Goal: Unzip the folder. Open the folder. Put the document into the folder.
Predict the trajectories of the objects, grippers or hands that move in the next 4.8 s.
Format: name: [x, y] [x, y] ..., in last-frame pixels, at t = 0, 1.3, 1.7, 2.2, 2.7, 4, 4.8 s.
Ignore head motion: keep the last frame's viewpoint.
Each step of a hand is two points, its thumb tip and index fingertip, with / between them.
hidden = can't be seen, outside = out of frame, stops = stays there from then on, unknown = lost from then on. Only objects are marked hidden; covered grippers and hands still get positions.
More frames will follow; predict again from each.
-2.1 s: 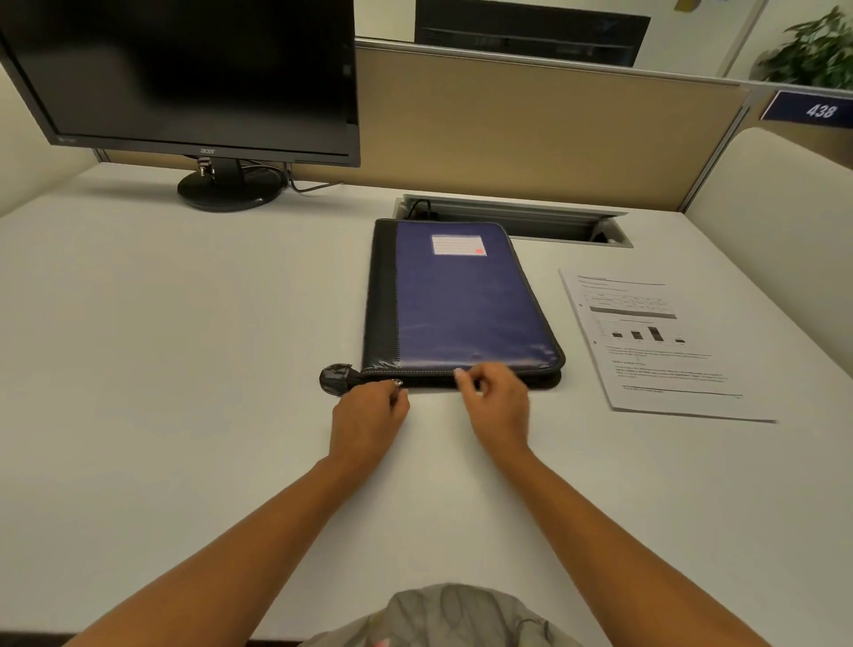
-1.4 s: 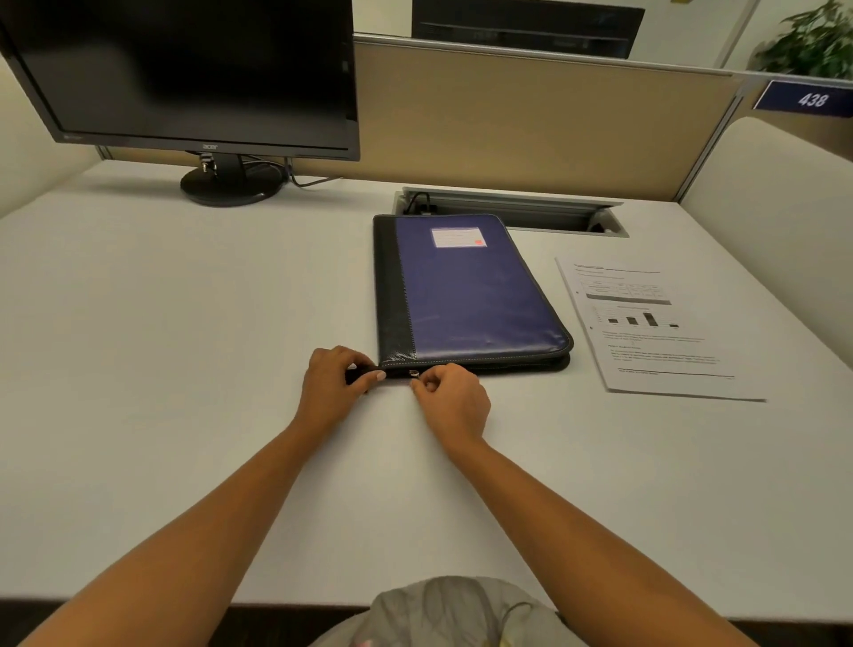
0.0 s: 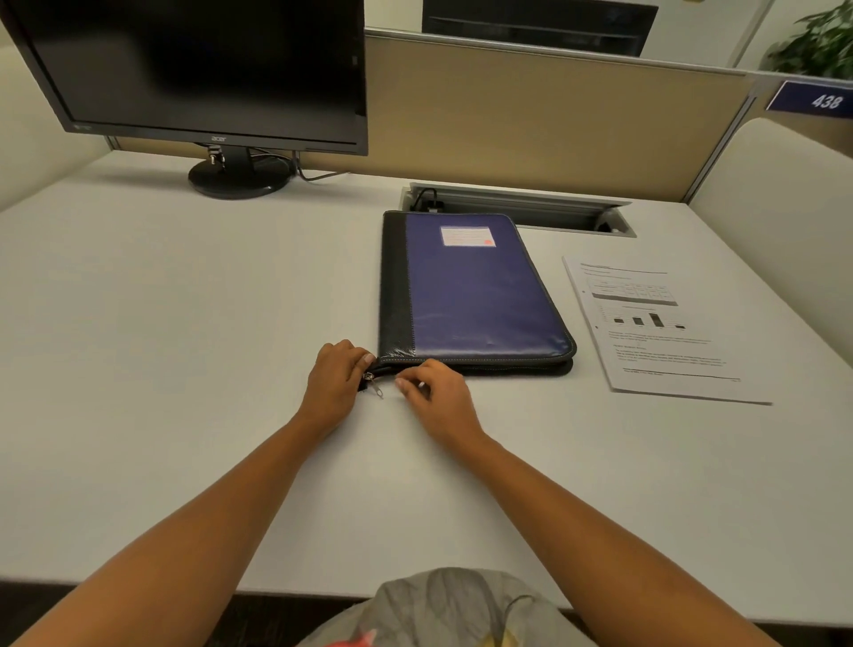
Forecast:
blue and black zip folder: [469, 289] [457, 270] [372, 275] [363, 285] [382, 301] [411, 305] [397, 325]
printed paper document: [653, 327] [653, 327] [653, 327] [653, 327] [653, 327] [645, 333] [664, 253]
left hand: [363, 351]/[371, 366] [433, 250]/[421, 223] [248, 232]/[191, 203] [264, 314]/[218, 284] [360, 332]/[336, 303] [606, 355]/[599, 327] [591, 322]/[580, 291]
right hand: [398, 377]/[397, 378] [510, 254]/[513, 229] [483, 338]/[505, 314] [480, 347]/[496, 320] [518, 369]/[527, 338] [702, 332]/[735, 339] [754, 243]/[745, 246]

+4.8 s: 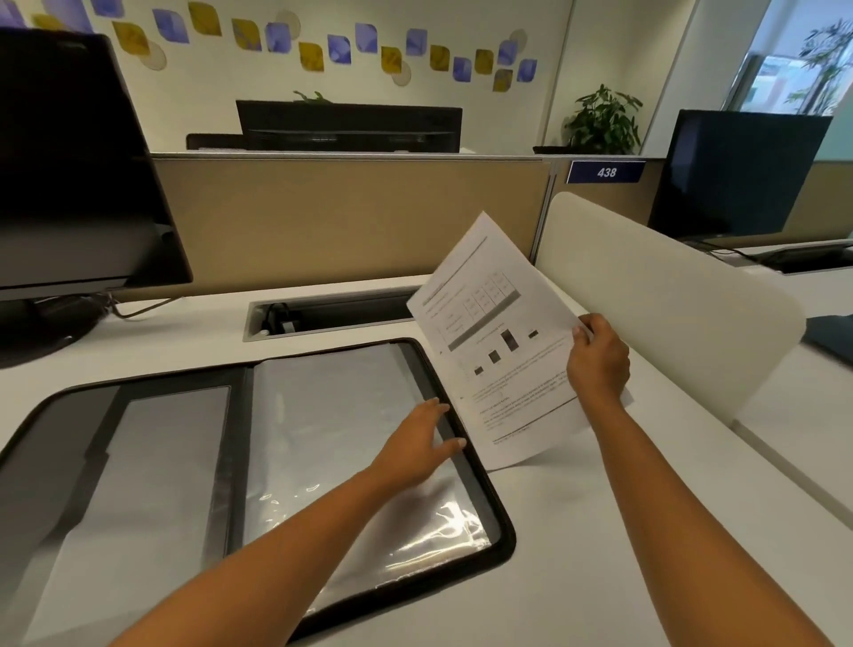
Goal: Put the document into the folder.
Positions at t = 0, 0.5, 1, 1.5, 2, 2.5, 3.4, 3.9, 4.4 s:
blue and black zip folder: [243, 478] [243, 478] [243, 478] [243, 478] [223, 572] [226, 566] [243, 534] stops
printed paper document: [513, 344] [345, 272] [322, 351] [335, 347] [380, 310] [391, 286] [375, 259] [342, 269] [326, 301]
left hand: [464, 435]/[448, 396] [323, 338]/[325, 323] [278, 399]/[270, 385] [293, 476]/[290, 441] [292, 542]/[283, 500] [302, 436]/[304, 407] [339, 406]/[329, 410] [335, 412]/[330, 390] [330, 403]/[327, 372]
right hand: [584, 324]/[579, 325] [472, 278]/[466, 282] [385, 371]/[384, 358] [387, 376]/[387, 363] [413, 351]/[413, 342] [407, 334]/[410, 326] [385, 303]/[388, 296] [363, 304]/[366, 296] [362, 324]/[363, 318]

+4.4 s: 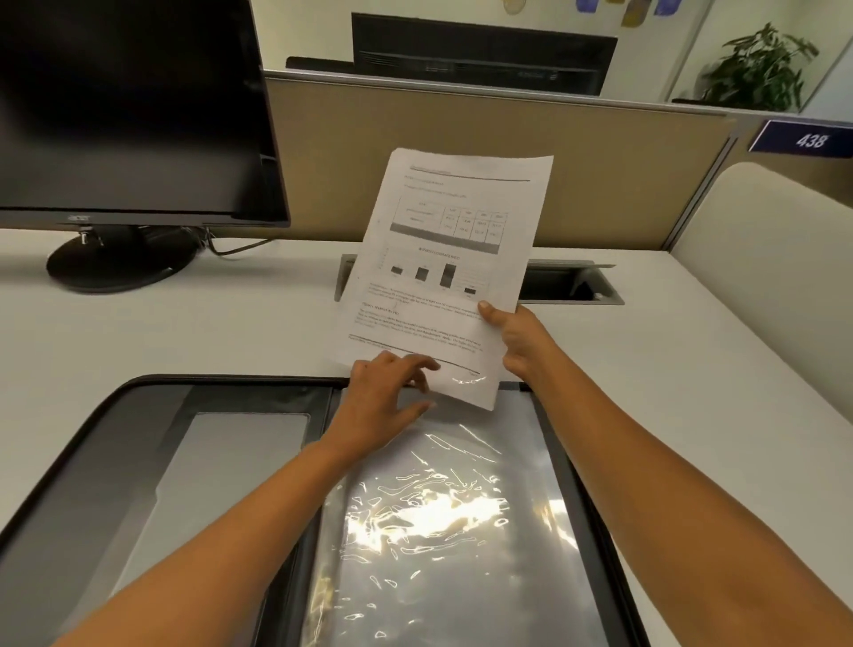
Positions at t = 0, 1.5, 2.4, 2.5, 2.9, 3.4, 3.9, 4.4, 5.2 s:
blue and black zip folder: [327, 523] [314, 520] [314, 520] [314, 520] [314, 520] [314, 520] [314, 520] [310, 539] [307, 561]
printed paper document: [443, 273] [433, 368] [434, 423] [436, 432] [437, 449] [439, 462] [440, 512] [442, 534] [446, 590]
left hand: [433, 398]/[435, 361] [361, 342]/[348, 331] [350, 355]/[349, 311] [353, 358]/[358, 315] [366, 342]/[356, 312] [370, 342]/[365, 331] [359, 358]/[353, 364] [331, 402]/[326, 374] [324, 420]/[309, 387]
right hand: [476, 305]/[476, 298] [479, 387]/[463, 359] [486, 357]/[478, 350] [489, 343]/[490, 332] [496, 351]/[490, 333] [494, 336]/[491, 333] [471, 351]/[479, 370] [418, 378]/[426, 377] [410, 412]/[415, 408]

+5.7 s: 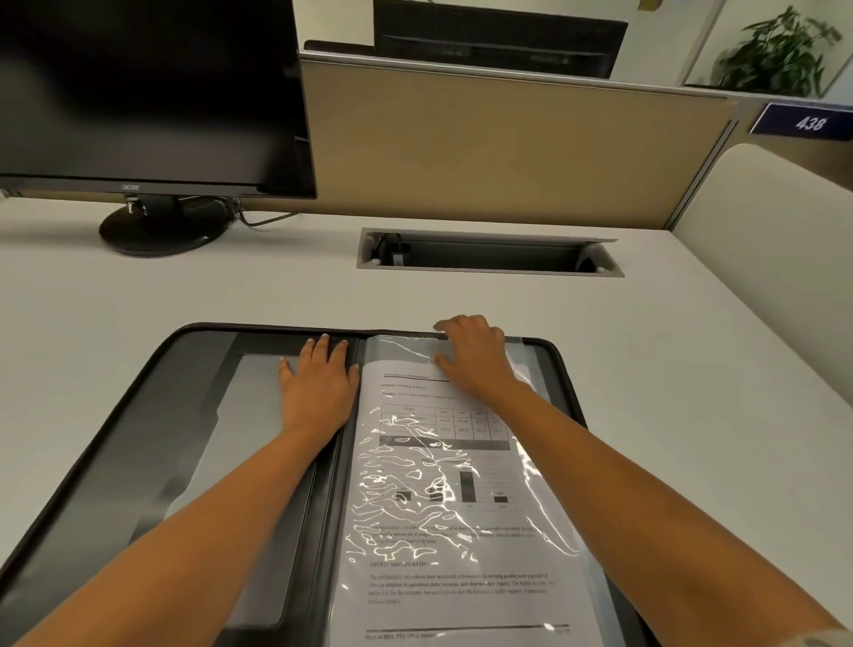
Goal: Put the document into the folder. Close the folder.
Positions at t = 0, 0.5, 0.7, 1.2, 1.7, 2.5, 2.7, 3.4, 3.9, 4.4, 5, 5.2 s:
blue and black zip folder: [341, 483] [345, 442] [345, 442] [345, 442] [348, 437] [351, 436] [347, 440] [450, 492] [496, 441] [481, 444] [451, 396] [455, 398]
left hand: [351, 364]/[340, 338] [352, 331]/[340, 310] [355, 336]/[341, 312] [334, 397]/[312, 365] [222, 475]/[182, 445] [102, 486]/[57, 507] [22, 462]/[5, 485] [403, 455]/[436, 440] [360, 573]/[370, 559] [337, 641]/[344, 601] [306, 555]/[309, 555] [305, 557]/[308, 550]
right hand: [435, 349]/[436, 325] [430, 360]/[436, 332] [429, 357]/[434, 328] [470, 414]/[479, 378] [531, 479]/[545, 437] [556, 504]/[566, 465] [556, 501]/[566, 463] [540, 462]/[511, 365] [629, 493]/[644, 470] [564, 588]/[585, 497] [511, 509]/[534, 455] [478, 531]/[476, 508]

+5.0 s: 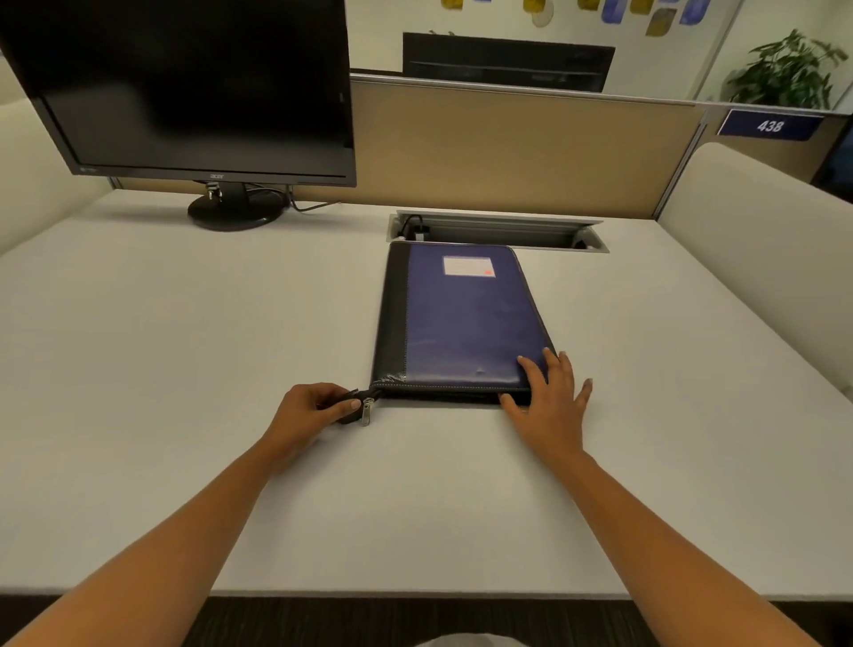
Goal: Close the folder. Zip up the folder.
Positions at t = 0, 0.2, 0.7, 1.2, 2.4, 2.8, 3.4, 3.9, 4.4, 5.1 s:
blue and black zip folder: [460, 319] [463, 318] [464, 321] [464, 320] [460, 320] [457, 319] [456, 320] [458, 322] [442, 327] [431, 327]
left hand: [357, 405]/[359, 403] [356, 406]/[359, 400] [360, 403]/[362, 408] [354, 402]/[352, 410] [341, 393]/[339, 403] [337, 391]/[334, 401] [336, 388]/[333, 395] [427, 382]/[427, 360] [486, 404]/[490, 366] [451, 410]/[460, 378]
right hand: [503, 394]/[521, 358] [477, 402]/[476, 386] [351, 421]/[371, 414] [368, 394]/[377, 408] [452, 391]/[454, 419] [497, 395]/[498, 419] [543, 403]/[552, 433] [547, 402]/[548, 401] [500, 419]/[496, 422] [499, 408]/[500, 408]

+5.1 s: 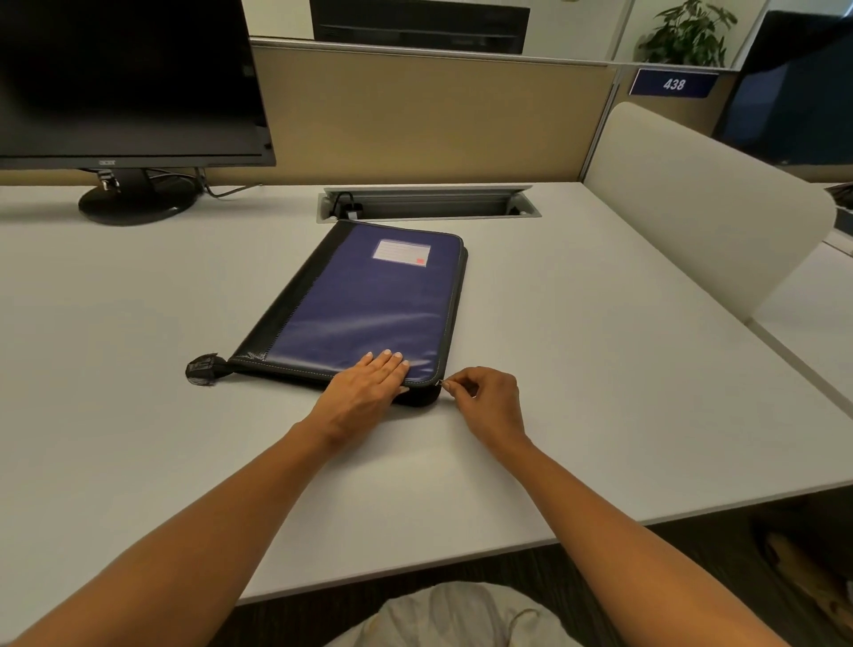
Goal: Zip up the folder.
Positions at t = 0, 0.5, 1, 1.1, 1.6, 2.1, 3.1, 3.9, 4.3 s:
blue and black zip folder: [369, 307] [366, 305] [364, 307] [364, 307] [356, 306] [348, 307] [347, 310] [345, 311] [340, 314]
left hand: [397, 389]/[404, 355] [375, 388]/[371, 380] [418, 386]/[406, 345] [416, 387]/[404, 345] [395, 384]/[389, 347] [369, 390]/[371, 349] [371, 389]/[363, 349] [368, 393]/[367, 347] [350, 405]/[348, 362]
right hand: [445, 379]/[446, 380] [454, 366]/[454, 369] [441, 374]/[440, 377] [439, 375]/[438, 378] [407, 389]/[407, 387] [398, 374]/[403, 378] [396, 379]/[403, 395] [382, 402]/[395, 418] [403, 385]/[418, 399]

